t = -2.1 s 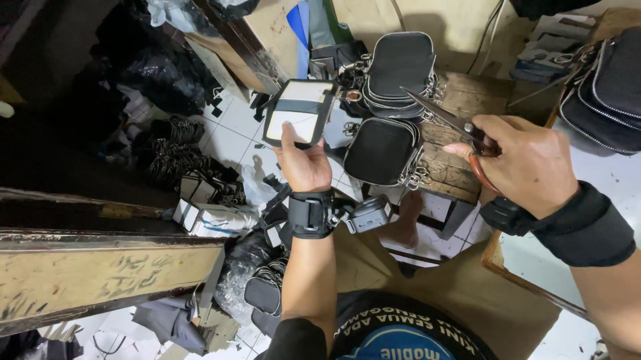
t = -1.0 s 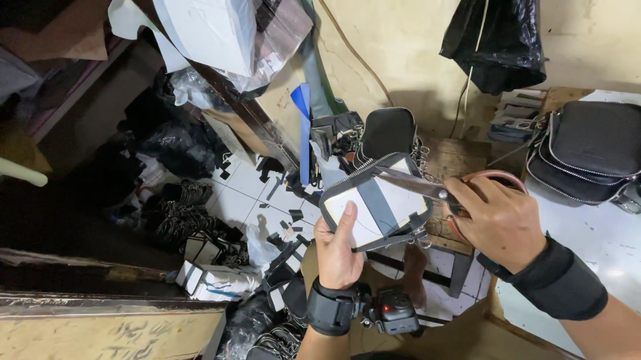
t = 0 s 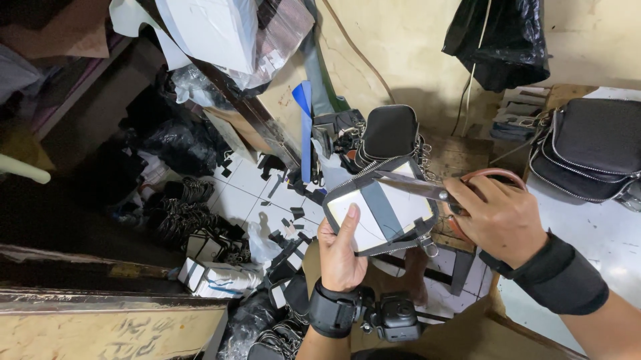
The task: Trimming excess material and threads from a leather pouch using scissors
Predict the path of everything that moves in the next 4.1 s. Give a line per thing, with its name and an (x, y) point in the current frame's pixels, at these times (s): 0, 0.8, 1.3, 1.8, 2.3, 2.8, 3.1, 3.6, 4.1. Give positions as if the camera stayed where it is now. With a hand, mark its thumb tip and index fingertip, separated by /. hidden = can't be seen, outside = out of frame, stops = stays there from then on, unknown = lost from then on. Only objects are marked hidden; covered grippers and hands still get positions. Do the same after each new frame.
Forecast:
black zippered pouch with white backing: (381, 207) (375, 220) (374, 222) (376, 225) stops
left hand: (351, 212)/(357, 204) (345, 218)/(349, 208) (347, 221)/(350, 213) (348, 222)/(353, 213) stops
right hand: (455, 200)/(452, 178) (473, 199)/(459, 174) (475, 198)/(463, 175) (476, 205)/(459, 177) (470, 203)/(455, 180) (465, 202)/(453, 181) (463, 203)/(454, 183) (464, 203)/(454, 184) (457, 203)/(450, 184)

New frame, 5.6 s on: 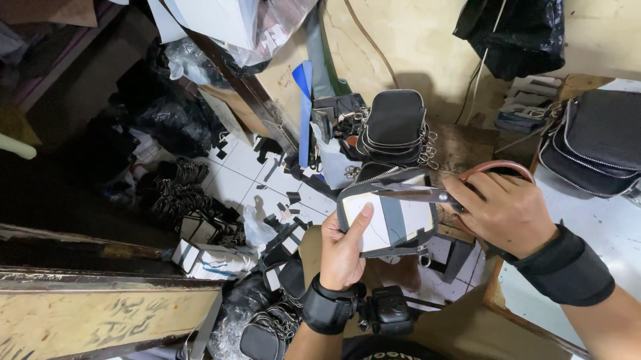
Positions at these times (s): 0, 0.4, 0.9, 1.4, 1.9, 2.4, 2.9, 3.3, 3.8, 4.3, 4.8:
red-handled metal scissors: (442, 196) (441, 194) (477, 170) (505, 161) (596, 121) outside (624, 104) outside outside outside outside
black zippered pouch with white backing: (389, 214) (389, 211) (362, 193) (390, 179) (424, 159) (430, 149) stops
black zippered pouch with white backing: (607, 130) (607, 130) (607, 130) (607, 130) (607, 130) (607, 130) (570, 116) (514, 76) (455, 133) (447, 124) (483, 112)
left hand: (366, 212)/(371, 204) (365, 210)/(370, 201) (338, 207)/(341, 200) (360, 218)/(374, 193) (415, 211)/(418, 183) (536, 171)/(548, 151) (560, 152)/(554, 132) (462, 78)/(461, 80) (388, 137)/(395, 137) (385, 138)/(392, 137) (409, 128)/(415, 126)
right hand: (454, 197)/(450, 174) (448, 196)/(450, 177) (473, 169)/(500, 179) (498, 167)/(517, 152) (577, 129)/(606, 110) (628, 110)/outside (598, 112)/(624, 100) (615, 113)/outside outside outside outside

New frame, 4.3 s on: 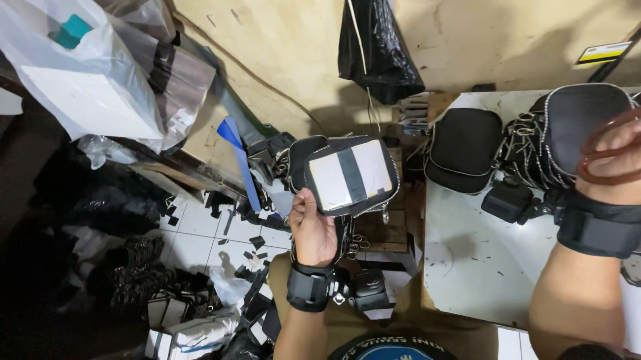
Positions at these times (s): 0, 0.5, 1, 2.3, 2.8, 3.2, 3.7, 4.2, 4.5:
red-handled metal scissors: (616, 145) (530, 117) (454, 153) (417, 195) (418, 197) (421, 193) (422, 191) (411, 199) (416, 195)
black zippered pouch with white backing: (351, 176) (370, 170) (382, 167) (325, 173) (329, 171) (333, 169) (332, 174) stops
left hand: (304, 196)/(310, 193) (317, 191)/(322, 187) (320, 185)/(351, 179) (291, 187)/(314, 181) (289, 180)/(311, 184) (292, 181)/(315, 183) (295, 184)/(317, 178) (300, 185)/(320, 179) (295, 184)/(316, 181)
right hand: outside/(637, 130) (509, 127)/(509, 130) (431, 165)/(440, 150) (420, 197)/(417, 178) (409, 201)/(414, 182) (407, 198)/(415, 178) (423, 196)/(421, 176) (418, 198)/(409, 183) (422, 196)/(415, 181)

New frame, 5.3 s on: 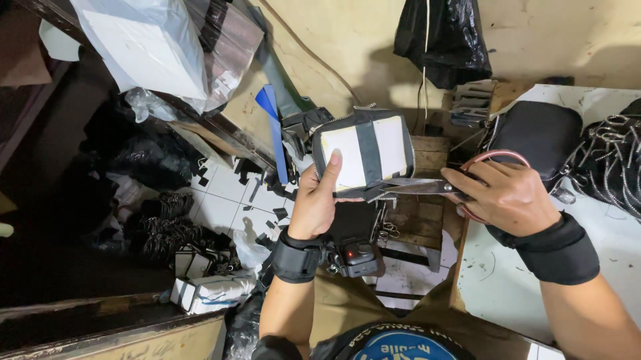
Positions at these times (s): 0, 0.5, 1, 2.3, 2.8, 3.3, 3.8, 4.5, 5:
black zippered pouch with white backing: (366, 153) (348, 148) (349, 151) (346, 154) (346, 157) (345, 155) (339, 155) (345, 157) (366, 168)
left hand: (334, 159)/(350, 157) (320, 176)/(340, 159) (329, 188)/(337, 165) (335, 179)/(338, 165) (355, 182)/(346, 163) (354, 182)/(344, 162) (349, 181)/(338, 163) (352, 185)/(343, 166) (337, 184)/(346, 172)
right hand: (461, 191)/(447, 170) (452, 185)/(450, 164) (450, 186)/(452, 166) (440, 187)/(443, 170) (447, 185)/(443, 164) (451, 186)/(442, 163) (442, 184)/(446, 165) (443, 188)/(440, 168) (446, 191)/(454, 175)

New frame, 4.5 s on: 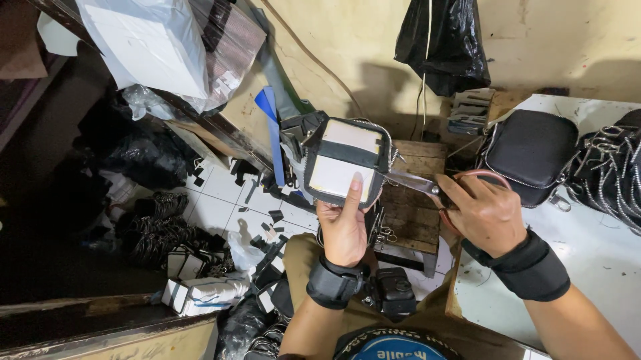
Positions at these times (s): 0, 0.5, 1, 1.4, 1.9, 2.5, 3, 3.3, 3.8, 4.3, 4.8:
red-handled metal scissors: (434, 189) (450, 189) (453, 181) (455, 181) (464, 188) (463, 186) (463, 187) (460, 187) (469, 181) (441, 189) (439, 186)
black zippered pouch with white backing: (348, 159) (368, 171) (386, 191) (387, 197) (373, 210) (374, 211) (372, 213) (373, 212) (371, 206) (373, 194) (381, 197)
left hand: (355, 186)/(346, 167) (339, 186)/(348, 174) (346, 193)/(357, 182) (346, 197)/(356, 187) (335, 198)/(343, 186) (336, 196)/(344, 186) (335, 197)/(344, 185) (333, 197)/(338, 186) (332, 194)/(341, 184) (350, 196)/(359, 187) (359, 198)/(368, 193)
right hand: (443, 192)/(441, 172) (447, 195)/(455, 180) (465, 185)/(461, 165) (465, 186)/(461, 166) (474, 187)/(469, 172) (478, 187)/(463, 167) (484, 192)/(465, 170) (481, 191)/(465, 170) (480, 182)/(475, 168) (441, 188)/(447, 172) (434, 190)/(443, 174)

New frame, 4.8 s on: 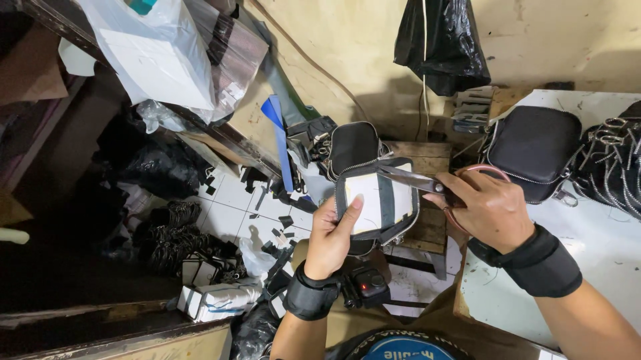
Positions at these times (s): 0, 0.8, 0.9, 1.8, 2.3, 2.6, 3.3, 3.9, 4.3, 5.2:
red-handled metal scissors: (438, 187) (434, 194) (435, 198) (474, 174) (481, 179) (479, 180) (478, 180) (572, 148) (587, 143) (548, 136)
black zippered pouch with white backing: (379, 200) (371, 187) (380, 189) (422, 192) (371, 175) (317, 165) (341, 152) (357, 143) stops
black zippered pouch with white backing: (534, 144) (534, 144) (534, 144) (534, 144) (534, 144) (534, 144) (534, 144) (534, 144) (534, 144) (472, 107)
left hand: (358, 202)/(367, 196) (339, 192)/(325, 162) (347, 194)/(338, 163) (381, 204)/(386, 200) (349, 195)/(353, 190) (307, 177)/(315, 171) (344, 177)/(347, 177) (392, 176)/(394, 180) (477, 187)/(483, 145) (427, 128)/(426, 118)
right hand: (433, 191)/(441, 175) (447, 203)/(433, 181) (443, 203)/(433, 182) (452, 180)/(465, 164) (457, 184)/(475, 162) (457, 187)/(475, 164) (455, 190)/(473, 174) (531, 151)/(568, 128) (543, 145)/(577, 123) (513, 142)/(543, 122)

